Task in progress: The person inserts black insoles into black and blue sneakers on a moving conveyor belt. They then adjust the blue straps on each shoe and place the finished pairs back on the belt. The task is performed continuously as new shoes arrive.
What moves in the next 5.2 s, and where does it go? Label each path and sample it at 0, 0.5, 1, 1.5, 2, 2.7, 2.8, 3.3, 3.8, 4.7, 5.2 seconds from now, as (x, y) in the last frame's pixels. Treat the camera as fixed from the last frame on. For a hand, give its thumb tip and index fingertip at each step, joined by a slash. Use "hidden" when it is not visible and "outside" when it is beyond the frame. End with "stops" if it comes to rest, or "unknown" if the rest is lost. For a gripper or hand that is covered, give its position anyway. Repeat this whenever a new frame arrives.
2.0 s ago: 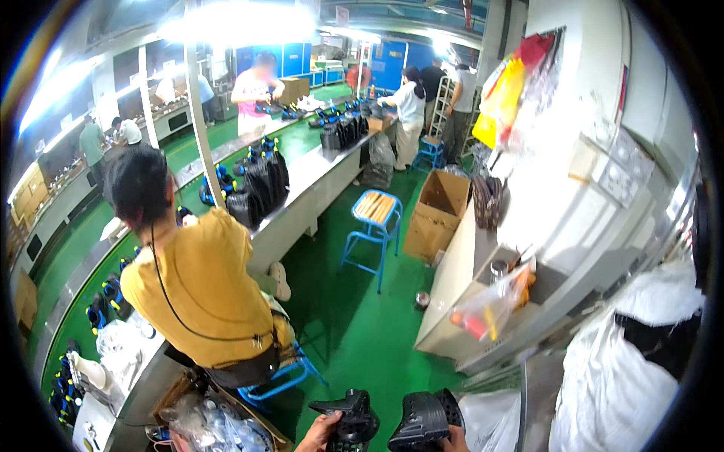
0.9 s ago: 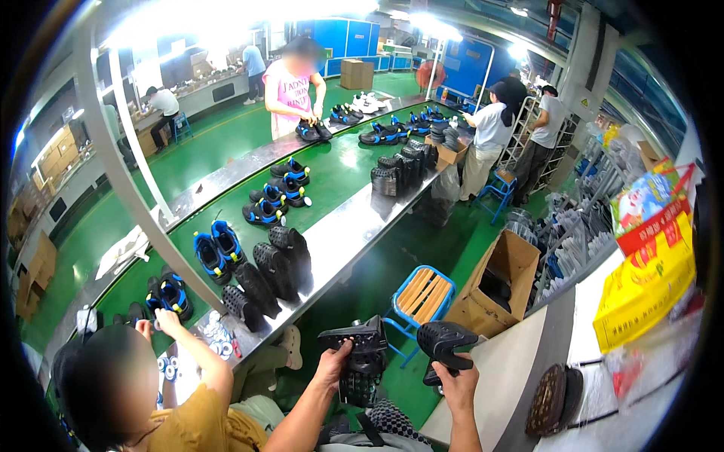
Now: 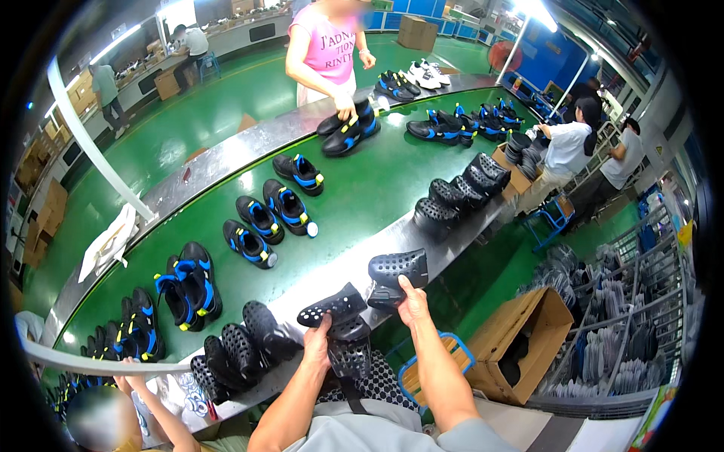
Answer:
black perforated shoe insert: (398, 268) (397, 265) (397, 256) (401, 278) (421, 269) (419, 267) (419, 267) (417, 269) (400, 286) (487, 182) (500, 169)
black perforated shoe insert: (387, 297) (367, 285) (390, 293) (382, 289) (389, 289) (389, 289) (389, 289) (389, 289) hidden hidden hidden
bunch of black perforated shoe inserts: (342, 325) (329, 288) (335, 285) (343, 291) (326, 292) (342, 283) (342, 284) (333, 296) (332, 289) (339, 264) (400, 254)
left hand: (329, 316)/(333, 312) (314, 278)/(315, 273) (322, 270)/(321, 268) (330, 281)/(333, 280) (301, 284)/(307, 282) (323, 271)/(329, 271) (323, 273)/(329, 273) (318, 286)/(324, 285) (315, 274)/(322, 274) (322, 250)/(328, 249) (383, 240)/(386, 241)
right hand: (401, 278)/(398, 273) (400, 276)/(387, 276) (401, 267)/(400, 267) (413, 294)/(407, 289) (432, 282)/(430, 285) (427, 290)/(426, 302) (437, 297)/(442, 305) (430, 280)/(436, 258) (414, 302)/(419, 275) (496, 200)/(506, 185) (502, 180)/(511, 174)

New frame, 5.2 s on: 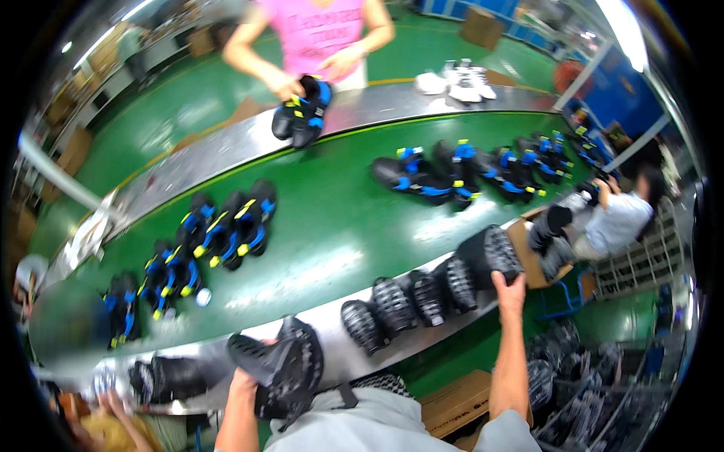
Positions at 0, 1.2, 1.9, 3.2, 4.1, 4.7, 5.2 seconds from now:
bunch of black perforated shoe inserts: (281, 365) (288, 368) (305, 356) (316, 361) (326, 366) (319, 368) (349, 333)
left hand: (262, 346)/(274, 342) (278, 358)/(281, 348) (296, 345)/(297, 335) (315, 350)/(322, 341) (288, 373)/(313, 356) (294, 364)/(319, 344) (349, 300)/(346, 296)
right hand: (497, 274)/(516, 264) (487, 300)/(515, 273) (423, 224)/(428, 200) (367, 343)/(358, 310) (390, 364)/(357, 335) (472, 370)/(465, 319) (542, 245)/(554, 238)

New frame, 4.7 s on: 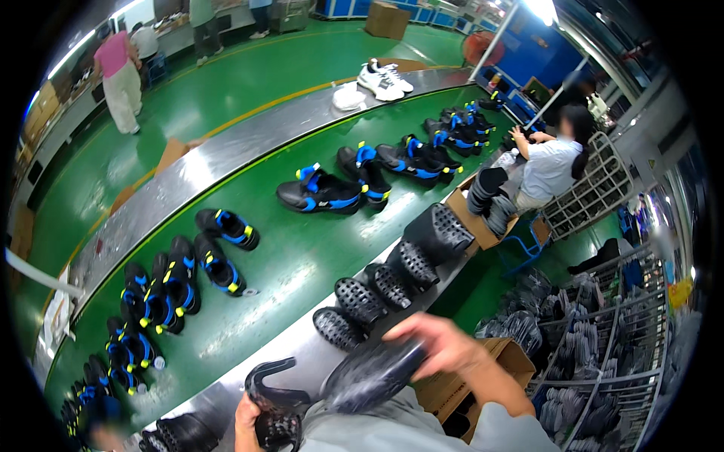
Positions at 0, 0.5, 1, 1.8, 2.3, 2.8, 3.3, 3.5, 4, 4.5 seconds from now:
bunch of black perforated shoe inserts: (278, 405) (291, 367) (317, 374) (301, 410) (320, 316) hidden hidden hidden hidden hidden
black perforated shoe insert: hidden hidden hidden hidden hidden (437, 252) (467, 208) stops
left hand: (253, 407)/(272, 382) (277, 338)/(280, 331) (296, 365)/(303, 349) (298, 388)/(309, 372) (296, 288)/(292, 274) (311, 283)/(310, 264) (297, 302)/(300, 298) (298, 305)/(301, 302) (292, 334)/(294, 331) (291, 356)/(293, 353)
right hand: (413, 380)/(389, 334) (471, 224)/(483, 212) (484, 234)/(495, 221) (489, 237)/(507, 218) (454, 253)/(464, 231) (436, 274)/(449, 240) (473, 229)/(482, 210) (485, 210)/(491, 198) (338, 212)/(337, 199) (342, 196)/(355, 183)

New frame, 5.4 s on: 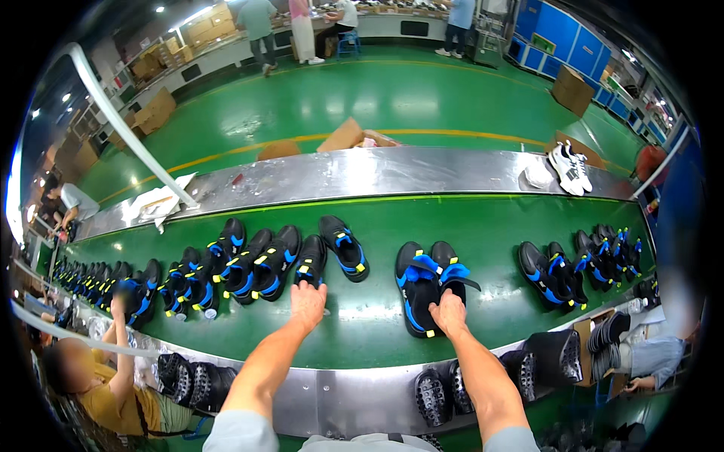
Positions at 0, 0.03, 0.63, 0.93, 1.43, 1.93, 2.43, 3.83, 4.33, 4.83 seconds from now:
black perforated shoe insert: (569, 355) (569, 355) (569, 355) (569, 355) (573, 358) (446, 360) (402, 330) hidden hidden hidden
black and blue sneaker: (416, 288) (418, 289) (387, 290) (382, 292) (382, 292) (382, 292) (381, 290) (375, 299) (368, 295) (368, 295)
black and blue sneaker: (450, 279) (451, 280) (420, 283) (414, 290) stops
black and blue sneaker: (344, 249) (344, 249) (336, 285) (329, 296) stops
left hand: (320, 305)/(321, 293) (322, 301)/(323, 290) (334, 328)/(341, 318) (337, 359)/(340, 348) (368, 370)/(369, 367) (437, 351)/(427, 311) (380, 296)/(364, 277) (348, 304)/(354, 285) (372, 337)/(376, 335) (404, 343)/(409, 341)
right hand: (430, 305)/(444, 297) (432, 307)/(446, 299) (399, 309)/(413, 304) (440, 312)/(456, 303) (573, 379)/(587, 372) (472, 379)/(471, 379) (411, 339)/(427, 338) (443, 341)/(446, 334) (597, 359)/(599, 358) (579, 354)/(585, 355)

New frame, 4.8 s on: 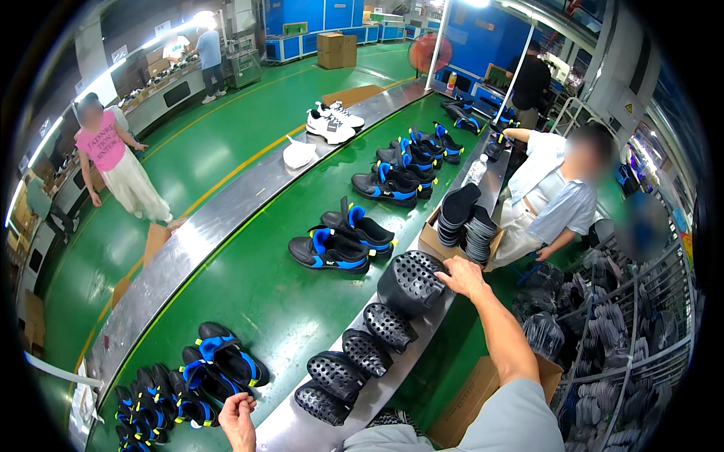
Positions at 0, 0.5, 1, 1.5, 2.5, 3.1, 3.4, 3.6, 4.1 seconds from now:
black perforated shoe insert: (420, 277) (435, 250) (269, 395) (249, 380) hidden hidden hidden hidden hidden
black and blue sneaker: (213, 379) (213, 379) (213, 379) (213, 379) (213, 379) (217, 372) (229, 376) stops
black and blue sneaker: (234, 354) (234, 354) (234, 354) (227, 350) (241, 343) (265, 333) (259, 333) stops
left hand: (243, 400)/(245, 396) (262, 400)/(265, 396) (233, 381)/(231, 364) (224, 352)/(202, 333) (221, 353)/(214, 334) (230, 391)/(214, 381) (243, 395)/(230, 381) (244, 396)/(228, 384) (238, 398)/(230, 390)
right hand: (438, 274)/(449, 266) (459, 264)/(466, 257) (280, 404)/(295, 402) (257, 377)/(279, 380) (243, 358)/(246, 354) (278, 348)/(281, 339) (233, 374)/(216, 358) (243, 380)/(234, 383) (246, 360)/(238, 355)

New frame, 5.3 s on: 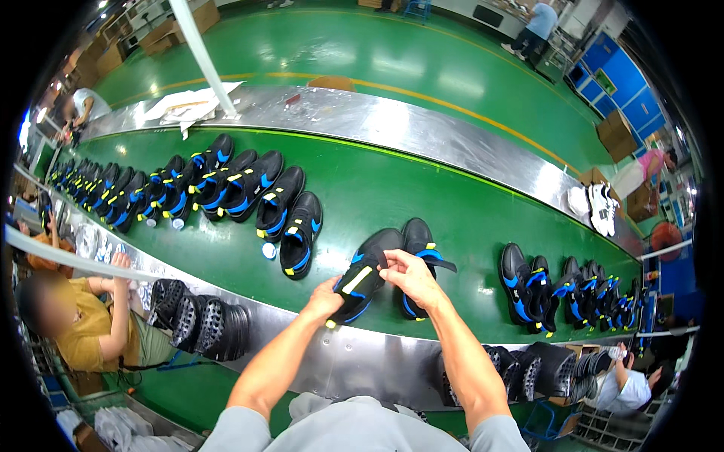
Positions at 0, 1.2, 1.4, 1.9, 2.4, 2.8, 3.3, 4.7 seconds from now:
black and blue sneaker: (364, 277) (354, 338) (352, 341) (341, 293) (360, 272) stops
black and blue sneaker: (417, 262) (417, 262) (417, 262) (415, 266) (410, 260) (413, 265) (412, 261) (421, 283)
left hand: (339, 299)/(340, 279) (314, 319)/(344, 306) (313, 323)/(346, 309) (307, 309)/(321, 285) (343, 293)/(330, 282) (348, 293)/(335, 293) (350, 295)/(339, 285) (403, 272)/(397, 276)
right hand: (379, 274)/(378, 261) (347, 318)/(356, 323) (346, 326)/(359, 329) (415, 287)/(426, 286) (399, 293)/(406, 287) (363, 292)/(366, 285) (399, 296)/(406, 289) (420, 291)/(411, 285)

